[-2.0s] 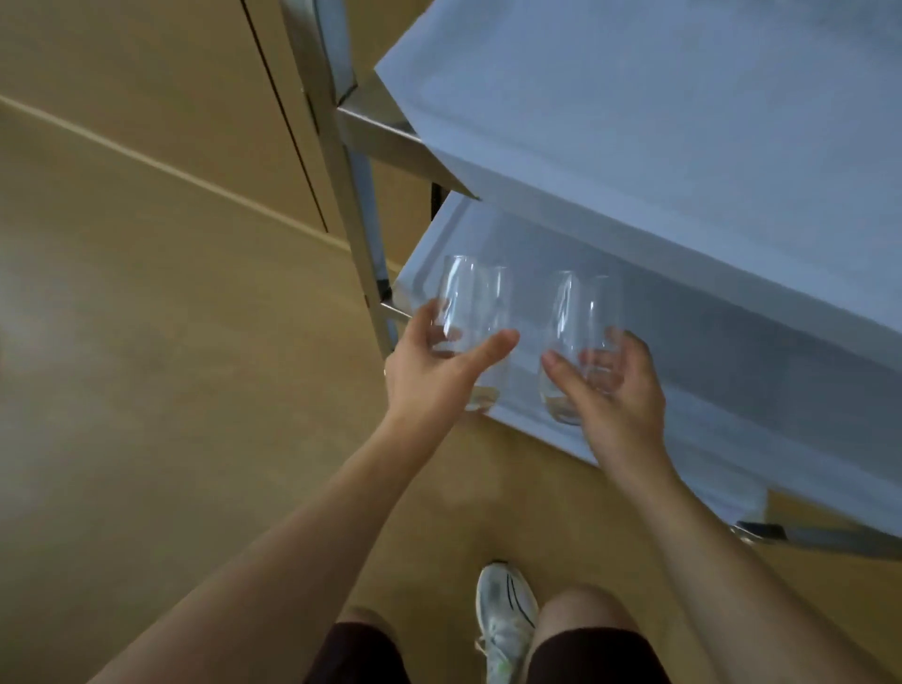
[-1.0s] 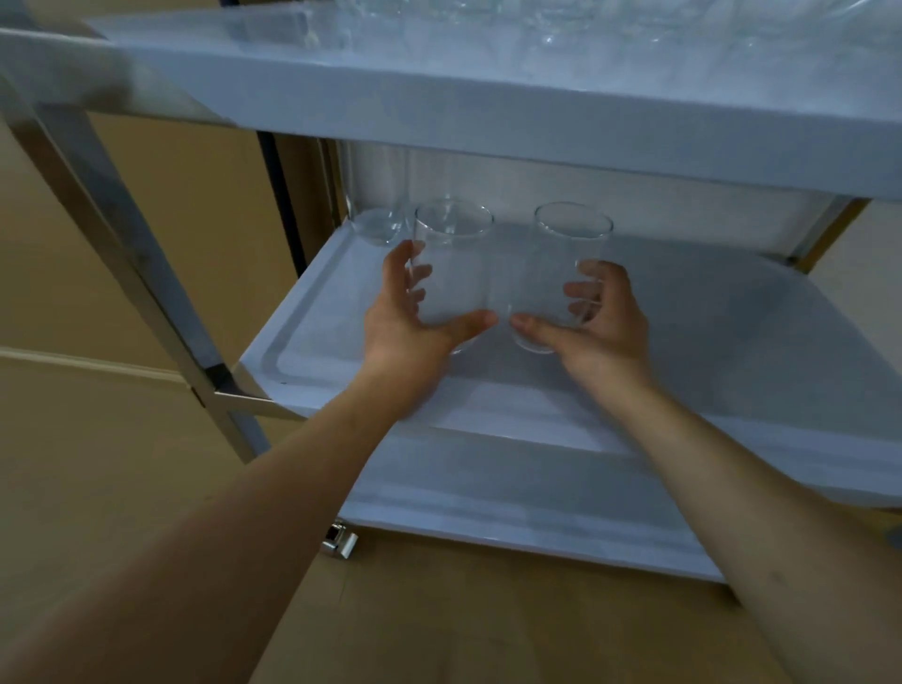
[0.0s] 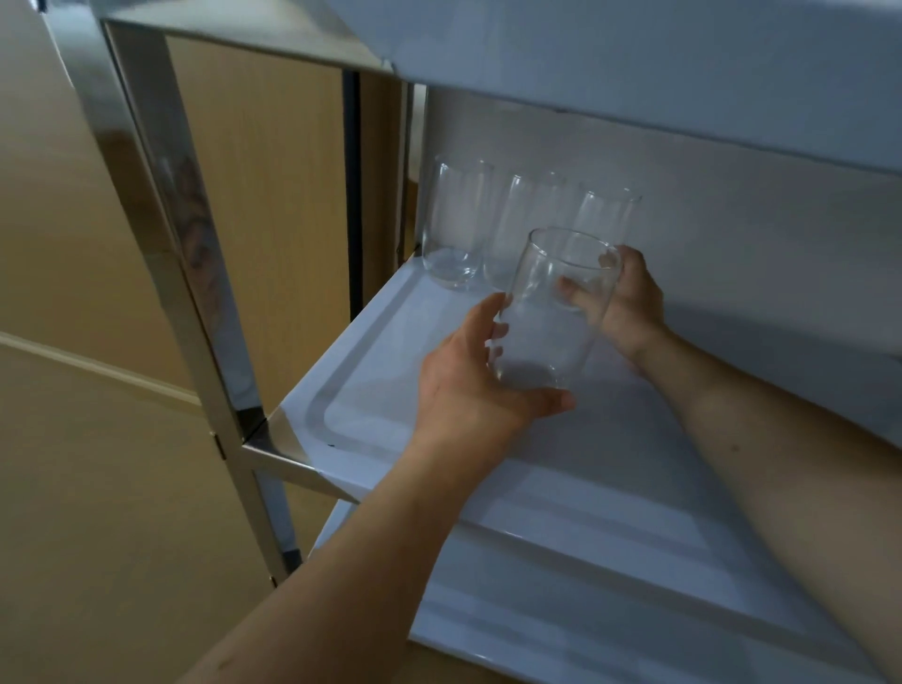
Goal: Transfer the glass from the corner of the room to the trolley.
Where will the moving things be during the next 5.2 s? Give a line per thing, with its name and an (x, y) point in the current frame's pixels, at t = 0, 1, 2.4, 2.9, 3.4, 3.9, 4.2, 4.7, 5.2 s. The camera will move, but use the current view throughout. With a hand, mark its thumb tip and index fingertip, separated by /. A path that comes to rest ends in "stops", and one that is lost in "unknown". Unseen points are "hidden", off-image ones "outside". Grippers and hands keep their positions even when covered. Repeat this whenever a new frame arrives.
tall clear glass: (552, 310) (660, 281) hidden hidden hidden hidden hidden hidden hidden
left hand: (575, 404)/(510, 297) (606, 437)/(560, 378) (607, 568)/(548, 482) unknown
right hand: (551, 280)/(606, 253) (633, 275)/(680, 248) (696, 558)/(709, 445) unknown

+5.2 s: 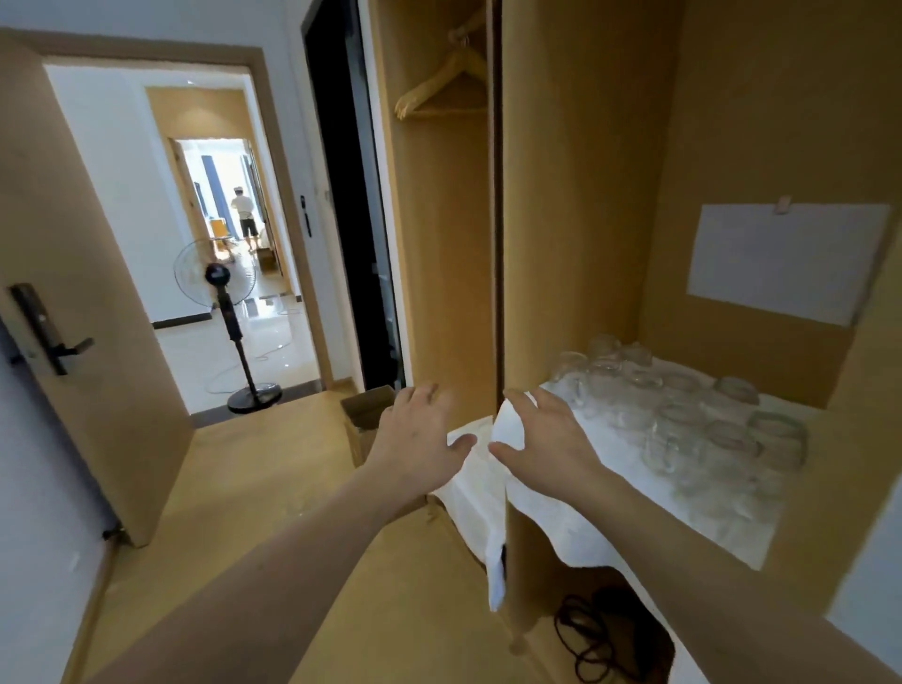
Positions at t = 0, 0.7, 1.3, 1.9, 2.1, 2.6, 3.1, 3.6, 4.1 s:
tall clear glass: (603, 354) (603, 354) (608, 347) (614, 317) (633, 272) (654, 173) outside hidden hidden
tall clear glass: (636, 361) (636, 361) (634, 356) (662, 328) (688, 286) (775, 162) hidden hidden hidden
left hand: (474, 432)/(456, 390) (586, 353)/(582, 331) (607, 344)/(614, 324) (613, 317)/(624, 303) (639, 278)/(638, 244) (659, 219)/(618, 179) outside unknown
right hand: (486, 437)/(506, 384) (594, 363)/(612, 341) (608, 346)/(641, 334) (633, 325)/(670, 304) (656, 287)/(708, 254) (701, 213)/(766, 166) unknown

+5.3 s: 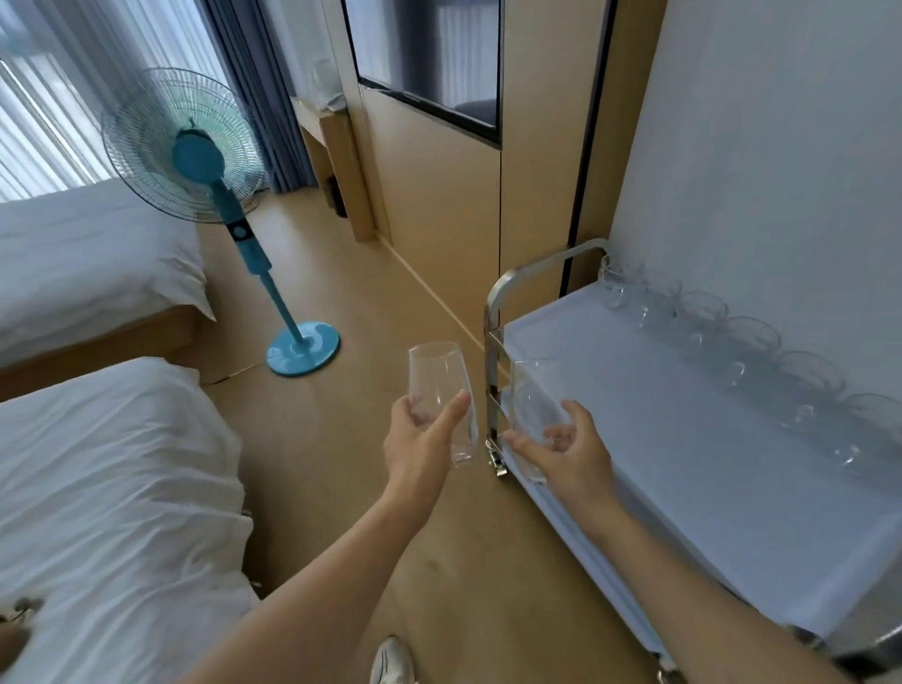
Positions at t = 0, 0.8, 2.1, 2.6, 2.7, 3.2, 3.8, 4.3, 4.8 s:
tall clear glass: (443, 402) (420, 376) (528, 403) (545, 416) (551, 418) (580, 421) (580, 422) (608, 444) (713, 459)
tall clear glass: (537, 417) (496, 421) (564, 437) (596, 454) (602, 456) (650, 448) (697, 430) (649, 424) (649, 424)
left hand: (468, 393)/(431, 393) (434, 367)/(421, 377) (534, 409)/(531, 396) (549, 430)/(547, 401) (555, 436)/(552, 405) (574, 448)/(573, 404) (573, 445)/(573, 412) (578, 466)/(592, 430) (579, 466)/(589, 451)
right hand: (507, 434)/(559, 397) (463, 420)/(522, 415) (541, 434)/(581, 435) (568, 450)/(607, 455) (572, 451)/(613, 456) (618, 446)/(657, 458) (668, 427)/(708, 450) (589, 432)/(626, 436) (688, 445)/(735, 464)

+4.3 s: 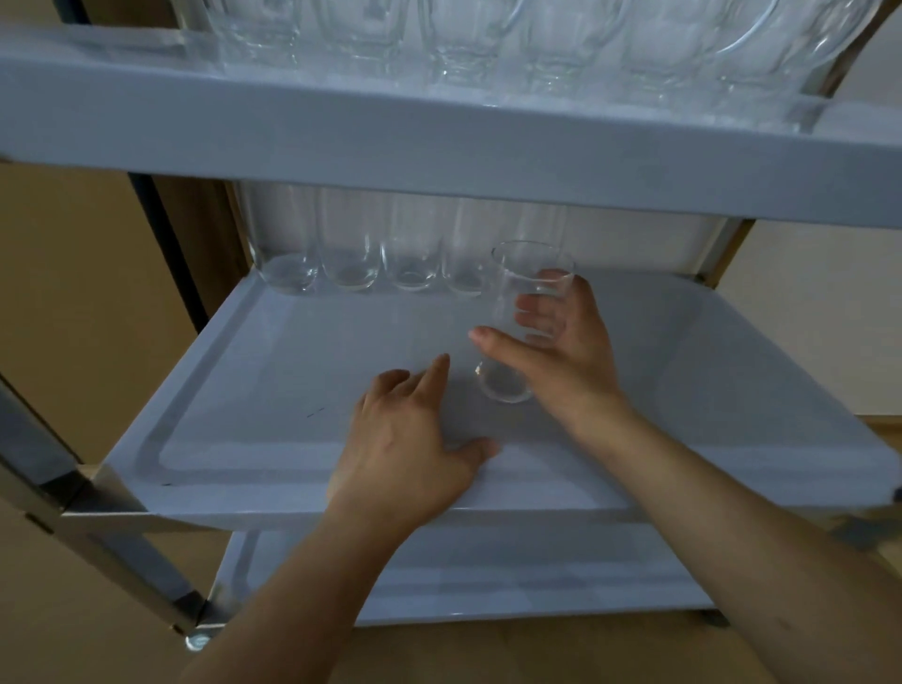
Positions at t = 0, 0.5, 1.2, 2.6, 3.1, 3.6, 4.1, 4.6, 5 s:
tall clear glass: (523, 322) (604, 252) hidden hidden hidden hidden hidden hidden hidden
left hand: (494, 435)/(445, 345) (501, 433)/(472, 393) (478, 423)/(447, 414) unknown
right hand: (471, 329)/(529, 280) (570, 257)/(621, 244) (563, 343)/(605, 317) unknown

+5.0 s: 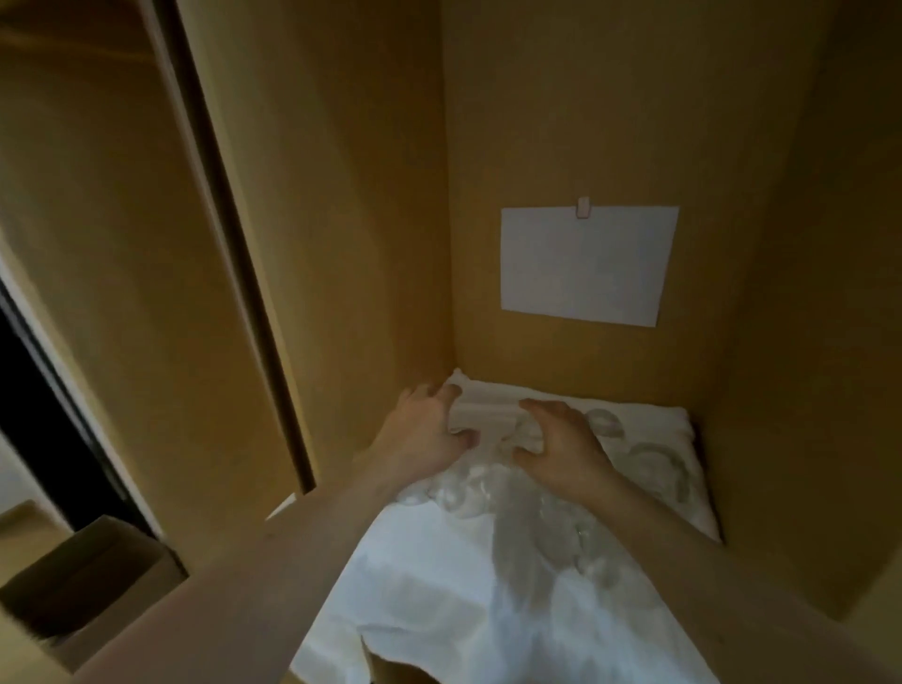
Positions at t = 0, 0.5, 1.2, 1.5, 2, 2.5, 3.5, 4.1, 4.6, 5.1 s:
glass mug with handle: (528, 430) (528, 430) (531, 428) (533, 341) (510, 256) outside hidden hidden hidden hidden
tall clear glass: (603, 429) (603, 429) (591, 423) (619, 339) (665, 248) hidden hidden hidden hidden hidden
left hand: (482, 432)/(459, 400) (545, 404)/(531, 376) (559, 435)/(550, 409) (549, 321)/(524, 309) (471, 230)/(495, 243) (817, 301)/outside unknown
right hand: (509, 447)/(524, 400) (579, 430)/(601, 394) (577, 440)/(583, 397) (587, 352)/(637, 321) (593, 298)/(727, 255) unknown

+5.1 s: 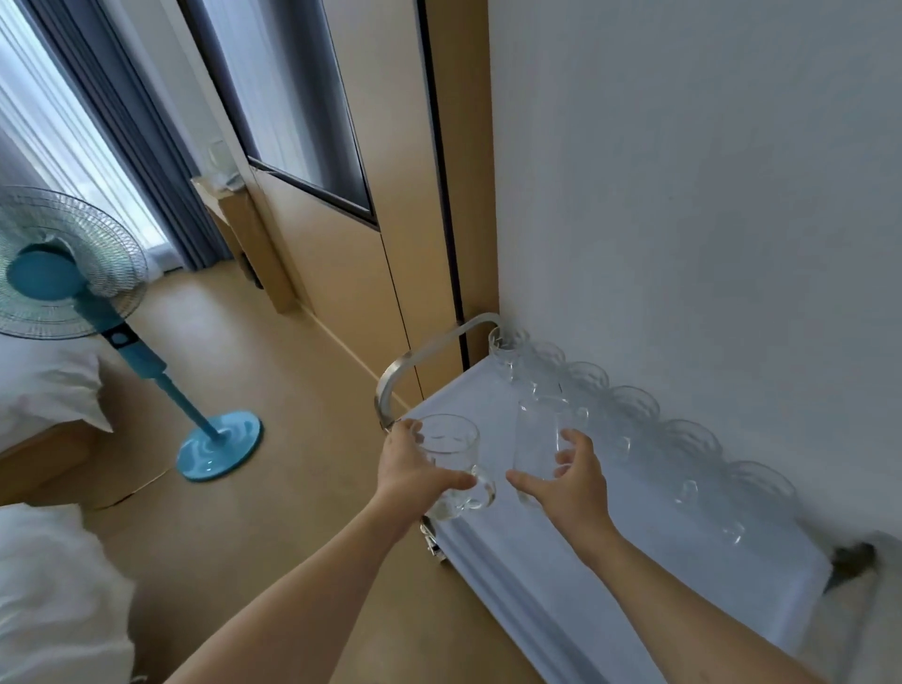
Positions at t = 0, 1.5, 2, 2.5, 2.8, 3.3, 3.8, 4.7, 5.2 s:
glass mug with handle: (451, 465) (496, 377) stops
tall clear glass: (544, 448) (498, 417) (430, 536) (452, 584) (488, 557) (538, 564) (631, 582) (661, 556) hidden
left hand: (479, 482)/(424, 424) (474, 397)/(457, 357) (396, 513)/(410, 483) (426, 564)/(438, 539) (472, 540)/(479, 518) (510, 549)/(520, 530) (549, 584)/(561, 569) (547, 584)/(562, 568) (532, 605)/(545, 582)
right hand: (507, 471)/(558, 429) (464, 422)/(514, 417) (393, 536)/(452, 529) (422, 582)/(468, 581) (459, 555)/(502, 552) (510, 556)/(555, 560) (600, 573)/(650, 588) (629, 561)/(693, 579) (542, 636)/(586, 647)

